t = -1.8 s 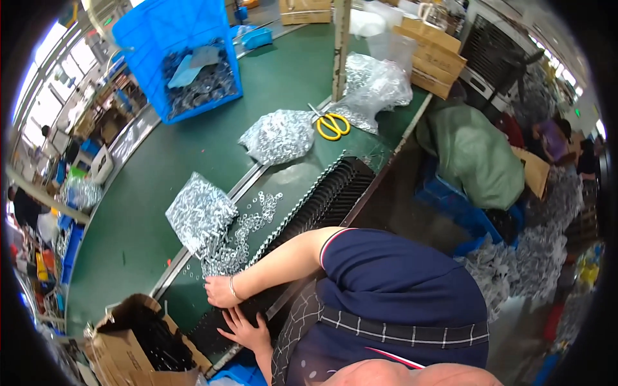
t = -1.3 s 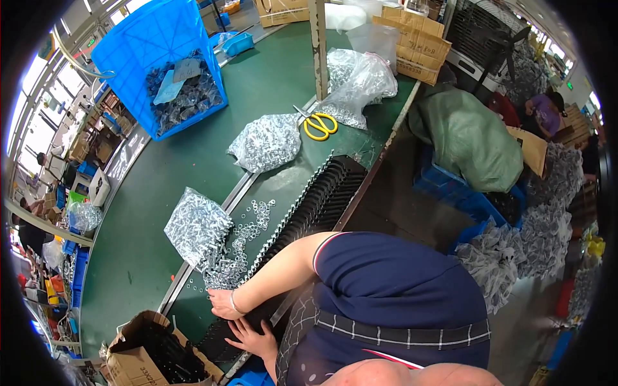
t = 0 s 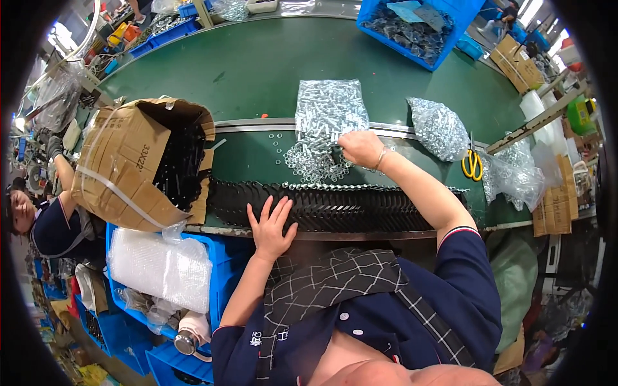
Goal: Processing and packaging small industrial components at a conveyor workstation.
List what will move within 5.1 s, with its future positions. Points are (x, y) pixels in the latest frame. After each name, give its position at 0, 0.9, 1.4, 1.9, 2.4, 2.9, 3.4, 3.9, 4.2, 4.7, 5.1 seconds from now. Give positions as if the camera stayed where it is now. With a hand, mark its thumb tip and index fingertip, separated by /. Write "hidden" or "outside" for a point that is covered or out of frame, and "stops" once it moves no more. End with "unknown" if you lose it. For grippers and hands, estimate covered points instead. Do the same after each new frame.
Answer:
small silver bolt: (338, 146) (347, 159) (273, 179) hidden hidden hidden hidden hidden hidden hidden hidden
right hand: (345, 152)/(348, 151) (353, 170)/(354, 167) (279, 181)/(280, 181) (280, 186)/(282, 183) (260, 186)/(263, 182) (256, 185)/(261, 181) (257, 185)/(260, 179) (268, 184)/(271, 179) (268, 185)/(270, 177) (341, 151)/(343, 152) (350, 164)/(352, 164)

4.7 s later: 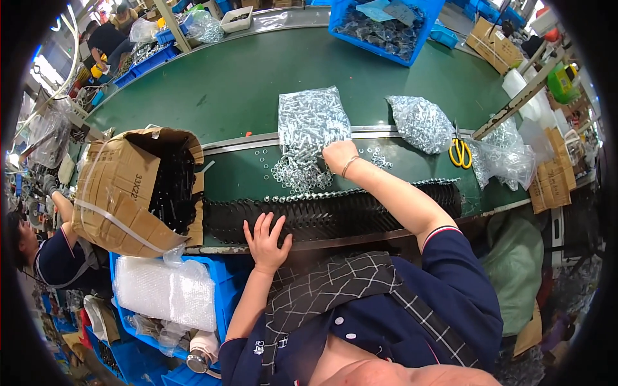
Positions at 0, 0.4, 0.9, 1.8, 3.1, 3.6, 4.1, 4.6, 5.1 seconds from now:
small silver bolt: hidden (334, 169) (340, 171) hidden hidden hidden (262, 199) stops
small silver bolt: hidden hidden hidden hidden hidden hidden (308, 158) (329, 173) (339, 170)
right hand: (328, 158)/(331, 159) (339, 170)/(340, 170) (347, 177)/(349, 176) (264, 204)/(265, 202) (244, 200)/(246, 191) (248, 204)/(250, 196) (311, 166)/(316, 164) (333, 174)/(329, 172) (346, 178)/(349, 176)

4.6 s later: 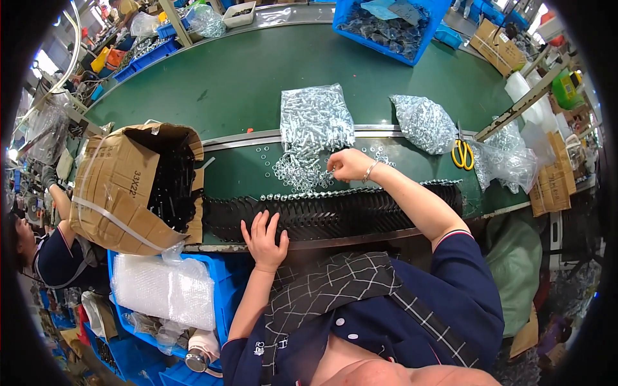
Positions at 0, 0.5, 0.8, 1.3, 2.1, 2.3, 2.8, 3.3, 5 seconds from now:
small silver bolt: (331, 171) (340, 168) (338, 170) (243, 196) hidden hidden hidden (251, 196) (251, 196)
left hand: (283, 232)/(276, 215) (284, 232)/(278, 215) (285, 230)/(278, 214) (287, 230)/(279, 213) (288, 230)/(280, 214) (285, 233)/(275, 216) (282, 230)/(273, 214) (275, 226)/(265, 209) (270, 227)/(266, 214)
right hand: (335, 172)/(331, 170) (348, 177)/(351, 174) (349, 176)/(351, 172) (257, 194)/(257, 189) (253, 198)/(256, 194) (248, 201)/(251, 197) (243, 196)/(246, 191) (273, 185)/(279, 177) (344, 170)/(343, 167)

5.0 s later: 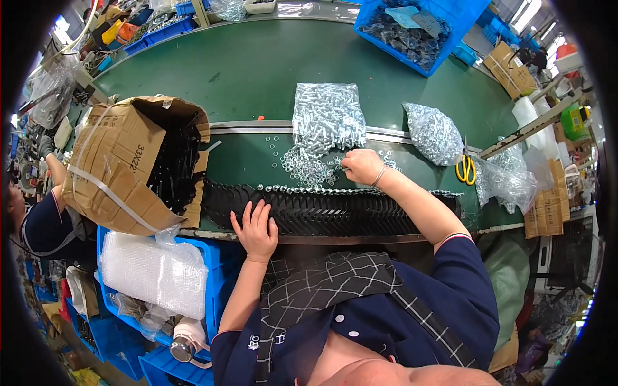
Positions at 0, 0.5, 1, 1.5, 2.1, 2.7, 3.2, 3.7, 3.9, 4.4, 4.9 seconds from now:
small silver bolt: (344, 169) (258, 184) hidden hidden hidden (251, 189) (251, 189) (251, 189) (251, 189) hidden hidden
small silver bolt: hidden hidden hidden hidden hidden hidden (333, 162) (340, 167) (340, 166) (239, 185) hidden
right hand: (348, 171)/(347, 167) (265, 181)/(264, 178) (252, 188)/(254, 185) (249, 186)/(253, 180) (247, 184)/(252, 180) (317, 150)/(318, 151) (338, 162)/(338, 162) (347, 173)/(349, 170) (346, 172)/(349, 169) (245, 183)/(247, 179) (250, 185)/(252, 180)

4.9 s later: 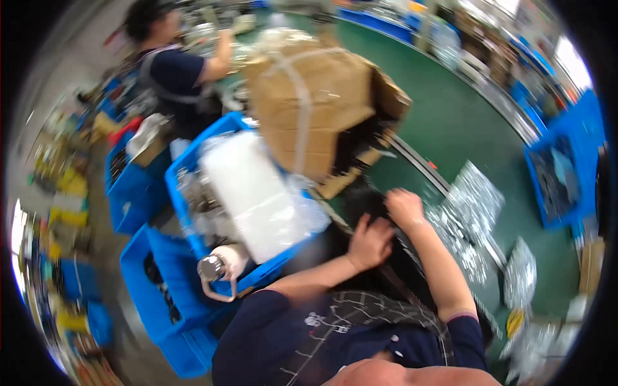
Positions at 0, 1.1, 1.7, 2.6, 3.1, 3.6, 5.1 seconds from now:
small silver bolt: hidden hidden hidden (452, 250) (455, 249) (382, 197) hidden
right hand: (387, 204)/(391, 202) (378, 199)/(386, 198) (435, 207)/(437, 208) (454, 252)/(453, 248) (455, 251)/(456, 248) (384, 199)/(387, 197) (367, 191)/(378, 193)

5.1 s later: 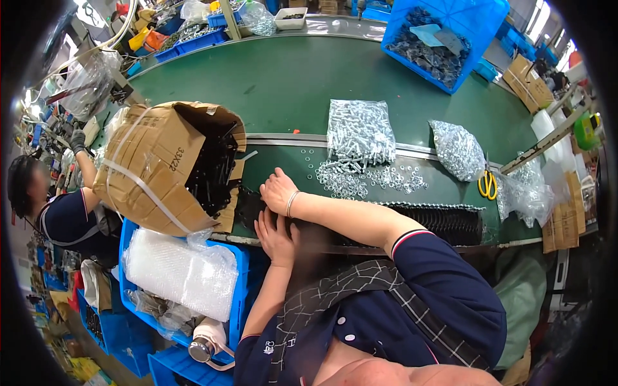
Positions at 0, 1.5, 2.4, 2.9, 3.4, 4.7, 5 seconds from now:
small silver bolt: hidden (370, 181) (325, 171) (364, 181) (351, 165) hidden hidden
right hand: (260, 198)/(271, 191) (375, 187)/(375, 185) (330, 175)/(330, 172) (369, 182)/(368, 179) (350, 170)/(352, 168) (267, 199)/(271, 190) (266, 198)/(268, 192)

